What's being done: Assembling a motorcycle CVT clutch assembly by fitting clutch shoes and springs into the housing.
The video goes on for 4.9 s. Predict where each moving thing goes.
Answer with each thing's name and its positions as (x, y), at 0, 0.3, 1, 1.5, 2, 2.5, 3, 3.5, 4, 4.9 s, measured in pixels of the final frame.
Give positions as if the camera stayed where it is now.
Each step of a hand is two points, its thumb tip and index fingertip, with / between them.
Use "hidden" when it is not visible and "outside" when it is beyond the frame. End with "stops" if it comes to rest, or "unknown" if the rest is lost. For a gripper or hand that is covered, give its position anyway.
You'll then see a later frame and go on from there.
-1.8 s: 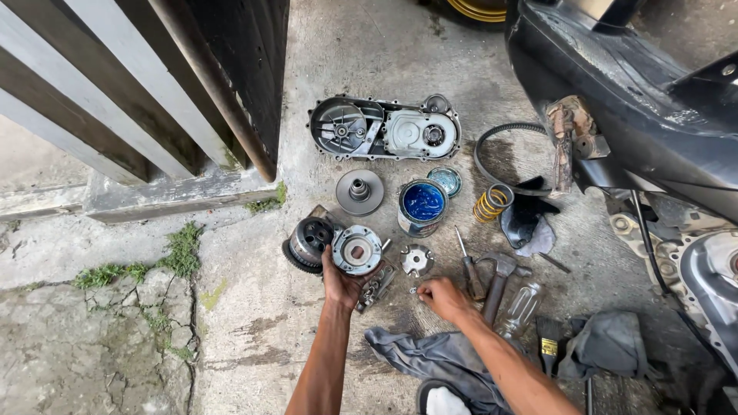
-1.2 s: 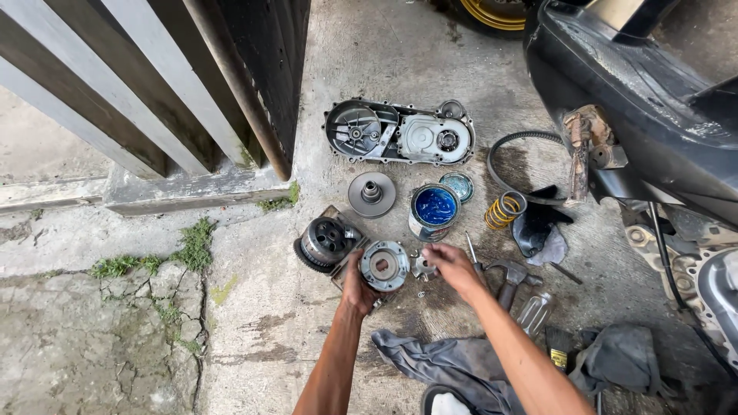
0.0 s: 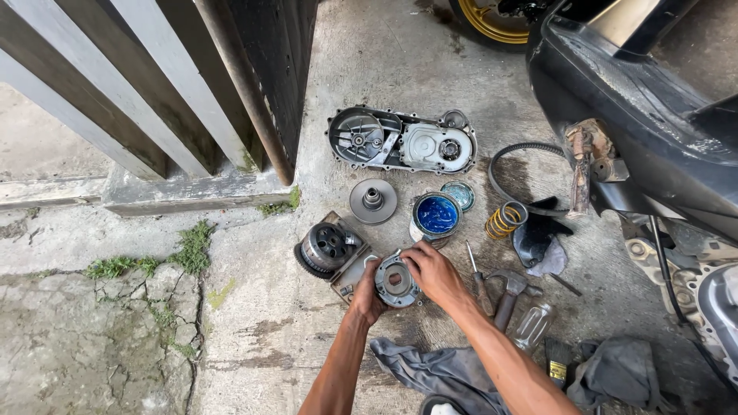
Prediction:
round silver clutch shoe assembly: (397, 280) (394, 281) (378, 277) (377, 273) (379, 273) (382, 275) (382, 276) (372, 270) (376, 273) (378, 275)
left hand: (377, 254)/(391, 263) (373, 255)/(389, 264) (353, 256)/(371, 262) (349, 257)/(368, 260) (352, 258)/(369, 260) (356, 261)/(371, 263) (357, 260)/(373, 263) (345, 265)/(360, 265) (349, 271)/(361, 266) (352, 273)/(362, 269)
right hand: (409, 262)/(402, 259) (421, 259)/(417, 253) (420, 307)/(419, 304) (404, 275)/(403, 272) (401, 275)/(412, 268) (404, 278)/(409, 270) (405, 280)/(409, 269) (422, 301)/(419, 298) (431, 297)/(429, 295) (429, 298)/(427, 296)

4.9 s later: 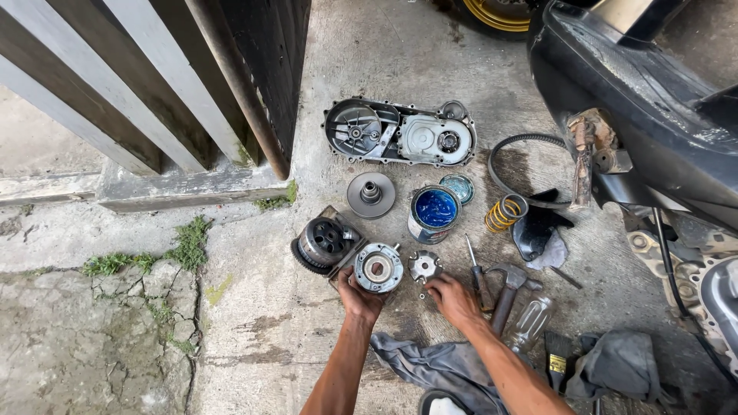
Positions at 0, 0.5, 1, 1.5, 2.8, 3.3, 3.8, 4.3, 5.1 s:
round silver clutch shoe assembly: (378, 269) (376, 270) (378, 267) (380, 266) (408, 307) stops
left hand: (352, 267)/(362, 263) (347, 260)/(366, 262) (348, 258)/(370, 259) (351, 256)/(371, 258) (382, 292)/(402, 291) (389, 297)/(404, 302) (380, 296)/(398, 299) (388, 299)/(392, 311) (434, 329)/(380, 311)
right hand: (430, 291)/(428, 289) (415, 285)/(414, 282) (386, 289)/(384, 285) (388, 286)/(385, 282) (438, 284)/(429, 279) (421, 298)/(418, 289) (420, 293)/(417, 287) (427, 299)/(423, 290) (434, 288)/(430, 284)

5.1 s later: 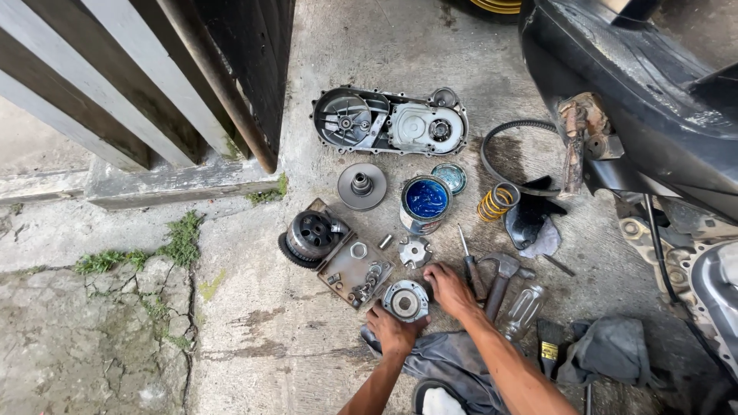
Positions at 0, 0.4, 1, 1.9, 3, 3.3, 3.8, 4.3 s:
round silver clutch shoe assembly: (406, 302) (405, 307) (399, 314) (425, 297) (432, 289) stops
left hand: (431, 320)/(378, 302) (428, 322)/(379, 305) (421, 332)/(373, 307) (434, 320)/(403, 281) (442, 317)/(416, 265) (443, 316)/(414, 265) (440, 316)/(435, 269) (439, 316)/(433, 267)
right hand: (431, 279)/(427, 275) (430, 287)/(424, 279) (423, 286)/(423, 281) (448, 267)/(444, 261) (444, 268)/(435, 256) (444, 270)/(433, 257) (448, 270)/(439, 255) (449, 273)/(444, 260)

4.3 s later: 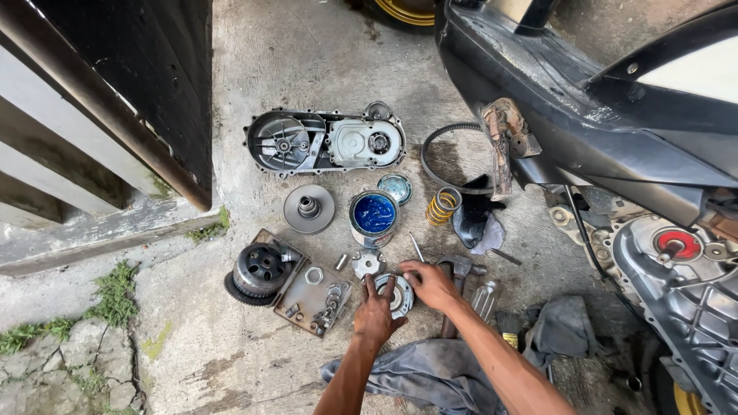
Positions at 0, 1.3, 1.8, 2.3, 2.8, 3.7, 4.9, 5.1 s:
claw hammer: (457, 287) (472, 283) (474, 259) (453, 261) (438, 273) (430, 271) stops
right hand: (407, 278)/(400, 265) (467, 263)/(469, 270) (475, 256)/(472, 240) (454, 249)/(437, 244) (414, 260)/(415, 271) (409, 262)/(415, 259) (407, 266)/(412, 273) (407, 267)/(411, 273)

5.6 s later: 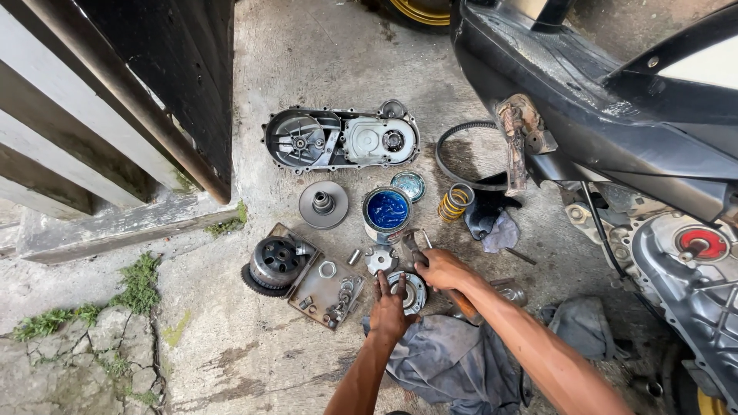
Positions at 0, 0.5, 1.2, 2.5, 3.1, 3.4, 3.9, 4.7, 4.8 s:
round silver clutch shoe assembly: (405, 293) (404, 293) (404, 293) (405, 294) (404, 295) (404, 296) (402, 298) (407, 320) (406, 322)
claw hammer: (438, 274) (437, 278) (445, 274) (441, 276) (473, 271) (473, 275) stops
left hand: (417, 319)/(402, 274) (421, 318)/(395, 277) (419, 320)/(394, 278) (418, 320)/(393, 277) (423, 315)/(381, 277) (422, 324)/(382, 276) (420, 327)/(377, 291) (429, 346)/(382, 305) (427, 345)/(383, 305)
right hand: (418, 267)/(424, 261) (418, 271)/(423, 270) (420, 261)/(422, 268) (418, 269)/(419, 277) (463, 267)/(470, 247) (463, 273)/(470, 252) (455, 272)/(468, 250) (424, 307)/(418, 296) (418, 302)/(414, 296)

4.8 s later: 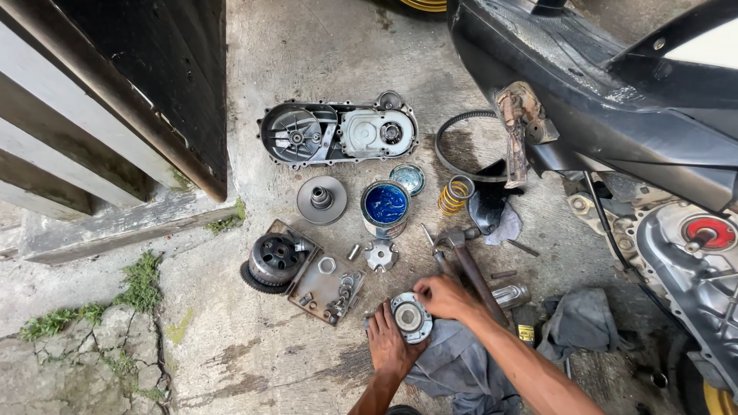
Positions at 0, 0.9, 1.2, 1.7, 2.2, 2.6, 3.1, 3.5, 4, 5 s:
round silver clutch shoe assembly: (408, 317) (399, 298) (403, 302) (403, 302) (403, 302) (398, 298) (399, 287) stops
left hand: (429, 340)/(385, 301) (410, 297)/(386, 278) (397, 271)/(400, 275) (393, 268)/(399, 272) (388, 269)/(390, 275) (380, 282)/(381, 286) (383, 285)/(383, 292) (384, 289)/(383, 287) (384, 290)/(386, 293) (387, 291)/(386, 292)
right hand: (420, 298)/(416, 291) (408, 275)/(405, 269) (406, 272)/(403, 266) (407, 271)/(405, 270) (418, 264)/(418, 265) (422, 285)/(429, 283) (412, 268)/(413, 269) (410, 270)/(410, 267) (413, 275)/(409, 267) (414, 275)/(407, 268)

